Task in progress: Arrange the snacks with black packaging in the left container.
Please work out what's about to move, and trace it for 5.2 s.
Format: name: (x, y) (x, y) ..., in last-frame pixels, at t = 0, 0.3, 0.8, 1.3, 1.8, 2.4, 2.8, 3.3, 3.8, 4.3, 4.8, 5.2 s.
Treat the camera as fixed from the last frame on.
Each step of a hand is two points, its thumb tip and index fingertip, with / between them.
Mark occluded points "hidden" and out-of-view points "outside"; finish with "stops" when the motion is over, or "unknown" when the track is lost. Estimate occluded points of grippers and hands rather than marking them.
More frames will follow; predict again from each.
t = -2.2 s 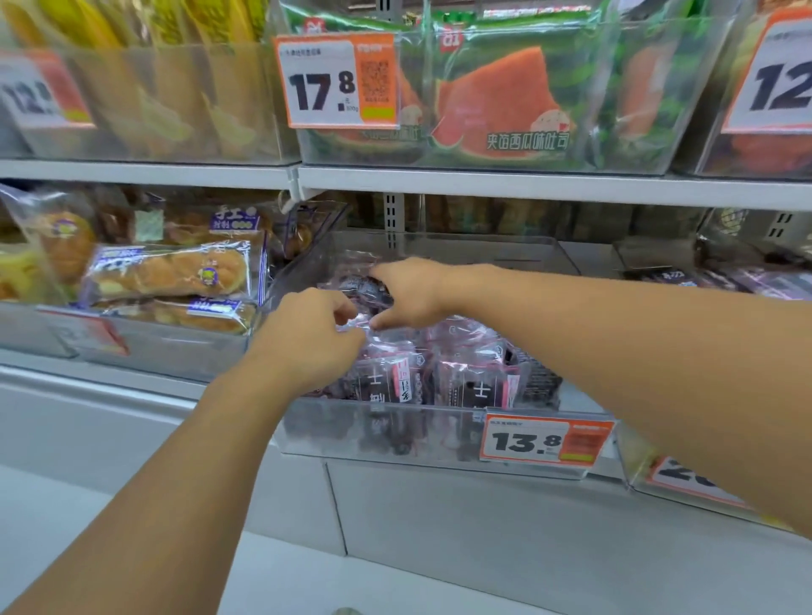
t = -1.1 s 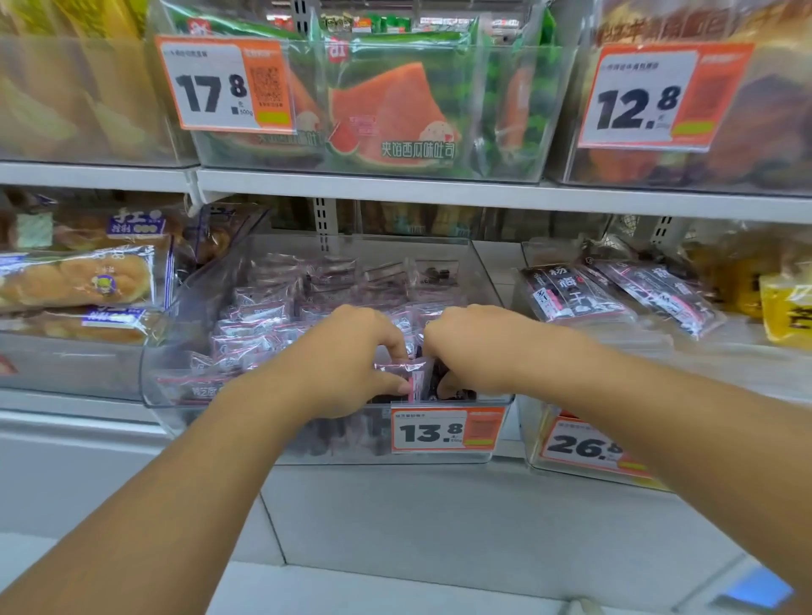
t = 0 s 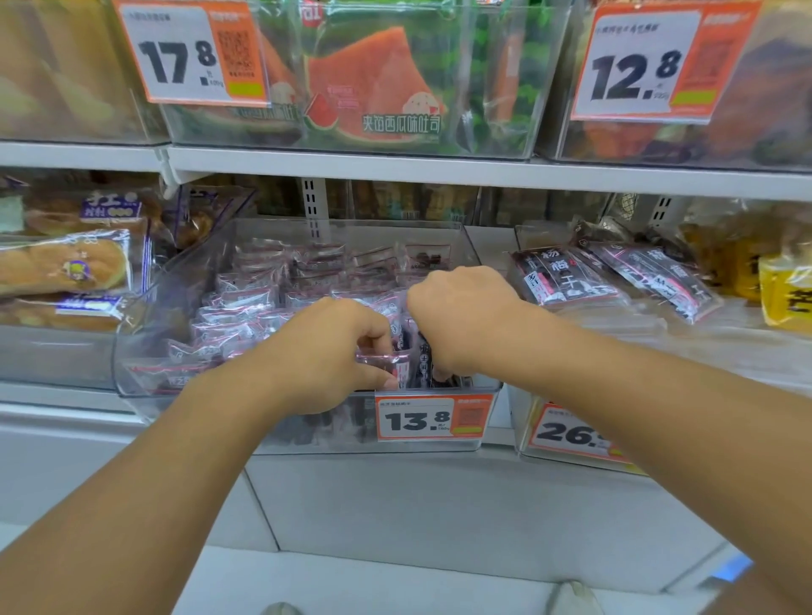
black snack packet: (562, 278) (562, 278) (562, 278) (562, 278) (560, 273) (536, 259) (465, 306) (445, 364) (460, 367) (447, 365) (428, 377) hidden
black snack packet: (653, 278) (653, 278) (653, 278) (653, 278) (653, 278) (653, 278) (653, 278) (653, 278) (615, 260) (535, 228) (439, 324) (428, 361)
left hand: (396, 380)/(377, 369) (396, 381)/(393, 334) (353, 338)/(370, 337) (368, 337)/(389, 336) (449, 308)/(441, 294) (488, 303)/(494, 259) (393, 335)/(384, 341) (422, 349)/(401, 353) (453, 372)/(445, 346) (447, 364)/(431, 346) (391, 329)/(395, 337) (418, 321)/(389, 349)
right hand: (438, 350)/(435, 324) (436, 340)/(422, 334) (442, 346)/(459, 331) (425, 360)/(439, 328) (545, 306)/(541, 274) (539, 269)/(542, 271) (458, 290)/(472, 298) (424, 362)/(436, 339) (634, 286)/(638, 260) (539, 252)/(501, 219) (453, 330)/(437, 302) (406, 355)/(457, 357)

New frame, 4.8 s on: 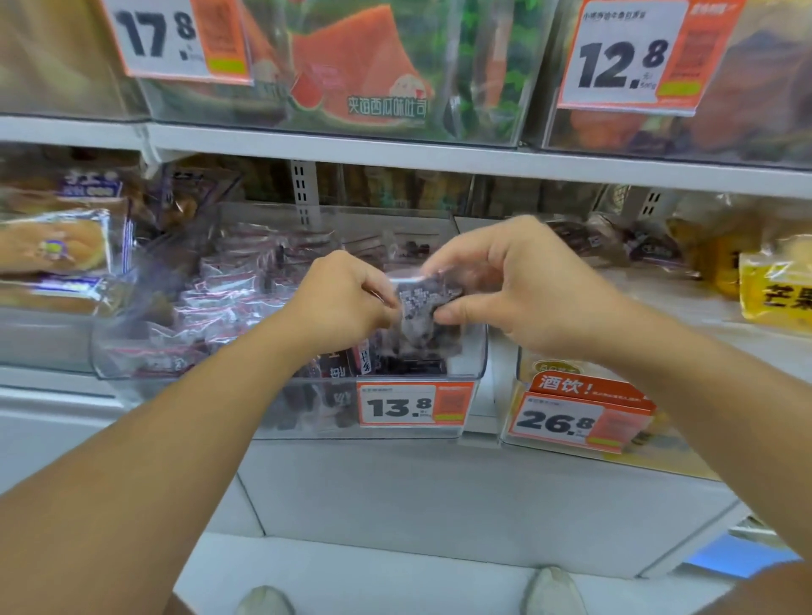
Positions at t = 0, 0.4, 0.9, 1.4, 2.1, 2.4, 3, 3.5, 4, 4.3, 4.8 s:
black snack packet: (422, 312) (410, 348) (411, 356) (422, 355) stops
black snack packet: (577, 236) (577, 236) (577, 236) (577, 236) (528, 211) (321, 258) (324, 245) (288, 261) (249, 343) (248, 348) (248, 352)
left hand: (376, 316)/(378, 325) (401, 308)/(372, 336) (386, 352)/(379, 356) (400, 351)/(389, 327) (368, 278)/(367, 275) (253, 374)/(260, 331) (276, 404)/(246, 331) (264, 359)/(230, 322) (200, 355)/(255, 306) (218, 351)/(230, 313) (184, 363)/(225, 312)
right hand: (435, 318)/(420, 289) (388, 342)/(439, 345) (409, 361)/(442, 358) (441, 313)/(423, 310) (569, 228)/(559, 222) (374, 233)/(350, 239) (366, 222)/(343, 210) (329, 240)/(304, 224) (260, 335)/(250, 340) (259, 345)/(265, 360) (252, 380)/(249, 321)

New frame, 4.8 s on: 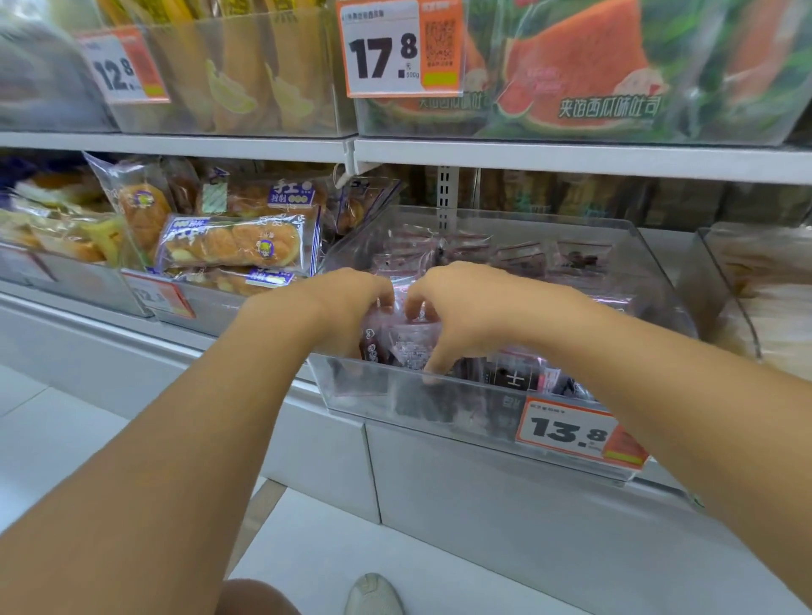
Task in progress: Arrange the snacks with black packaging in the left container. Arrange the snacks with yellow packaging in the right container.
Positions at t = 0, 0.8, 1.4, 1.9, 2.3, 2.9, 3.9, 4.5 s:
black snack packet: (416, 355) (435, 347) stops
black snack packet: outside outside outside outside (476, 270) (356, 302) (354, 320) (381, 350)
left hand: (356, 356)/(391, 313) (382, 303)/(445, 251) outside outside (407, 319)/(404, 258) (336, 310)/(347, 300) (360, 288)/(359, 263) (420, 307)/(400, 306)
right hand: (422, 384)/(416, 324) (461, 297)/(460, 266) outside outside/(806, 265) (486, 277)/(502, 280) (366, 316)/(397, 310) (358, 320)/(358, 322) (481, 347)/(419, 321)

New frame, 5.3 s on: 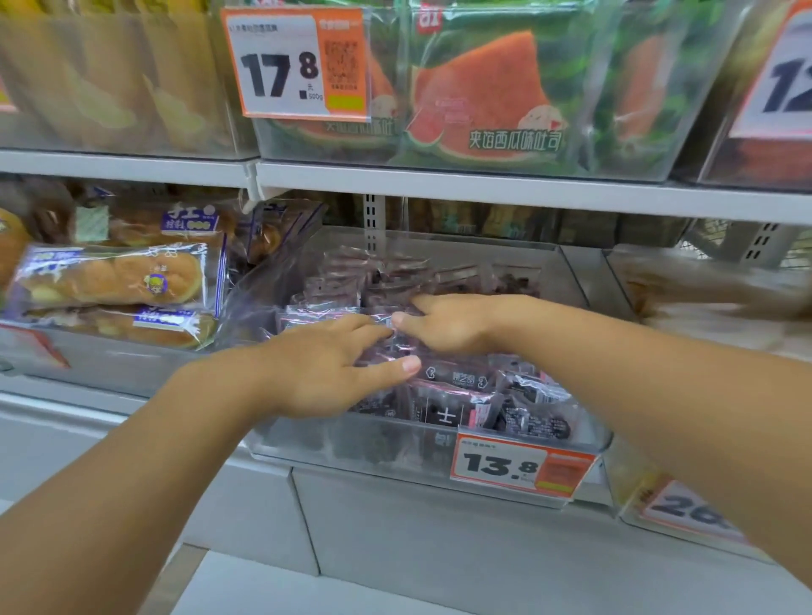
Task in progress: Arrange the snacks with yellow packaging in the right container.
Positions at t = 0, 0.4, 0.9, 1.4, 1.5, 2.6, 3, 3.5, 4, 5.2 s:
clear bin of black snacks with 13.8 tag: (419, 368) (419, 368) (438, 361) (430, 408) (425, 409) (437, 421) (419, 459) (416, 455) (404, 410) (421, 463)
left hand: (423, 358)/(398, 325) (445, 369)/(442, 338) (446, 445)/(446, 438) (459, 563)/(455, 541) (475, 575)/(451, 536) (418, 274)/(403, 233) (407, 274)/(387, 296) (384, 264)/(336, 313) (351, 260)/(333, 296) (366, 276)/(340, 294)
right hand: (392, 315)/(414, 300) (442, 359)/(457, 319) (539, 439)/(529, 448) (542, 537)/(589, 555) (525, 550)/(543, 522) (462, 289)/(464, 247) (483, 301)/(474, 302) (386, 276)/(386, 263) (386, 303)/(381, 269) (428, 280)/(407, 283)

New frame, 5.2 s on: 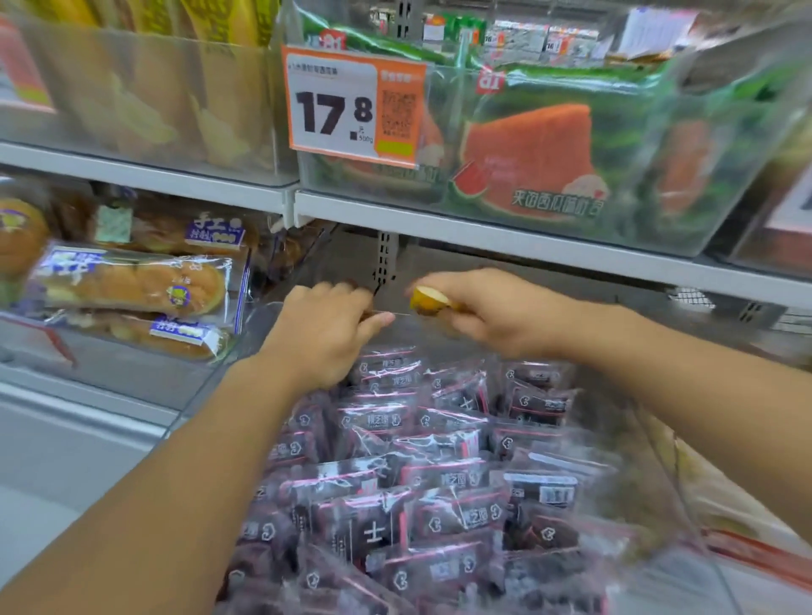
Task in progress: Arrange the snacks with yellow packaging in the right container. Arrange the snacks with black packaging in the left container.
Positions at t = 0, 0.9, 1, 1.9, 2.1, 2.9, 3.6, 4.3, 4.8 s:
clear bin of black snacks with 13.8 tag: (425, 495) (432, 433) (441, 430) (589, 411) stops
yellow dried mango packet: (434, 301) (476, 328) (504, 340) outside outside outside outside outside hidden
left hand: (388, 306)/(360, 321) (441, 357)/(424, 333) (459, 391)/(439, 352) outside outside outside outside outside outside
right hand: (451, 318)/(429, 318) (503, 337)/(478, 332) (509, 351)/(488, 335) outside outside outside outside outside outside

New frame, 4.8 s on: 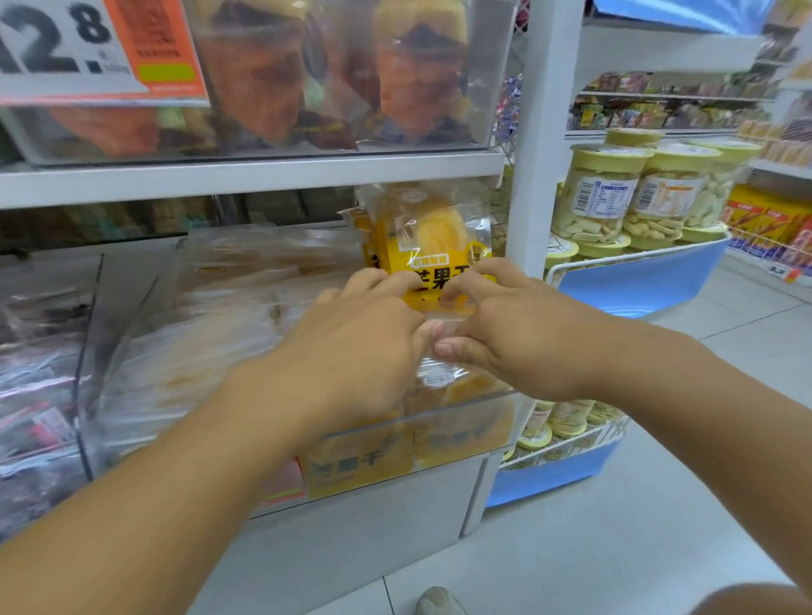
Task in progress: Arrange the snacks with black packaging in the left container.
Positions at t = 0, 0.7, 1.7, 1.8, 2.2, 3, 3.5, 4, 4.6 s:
yellow dried mango packet: (439, 251) (434, 263) (445, 264) (446, 265) (440, 265) (393, 252) (393, 252) (393, 252) (400, 243)
clear bin of dried mango with 26.8 tag: (315, 370) (315, 370) (315, 370) (315, 370) (315, 370) (341, 359) (329, 345) (308, 337) (305, 348)
left hand: (439, 316)/(419, 360) (452, 261)/(400, 261) (444, 223)/(401, 271) (442, 226)/(397, 285) (438, 257)/(390, 284) (266, 487)/(231, 444) (290, 448)/(247, 431) (276, 415)/(233, 379) (327, 243)/(293, 251)
right hand: (436, 337)/(447, 362) (444, 243)/(467, 260) (436, 255)/(451, 244) (430, 249)/(434, 245) (433, 238)/(460, 236) (409, 408)/(405, 412) (392, 368)/(403, 382) (367, 366)/(381, 376) (383, 236)/(421, 253)

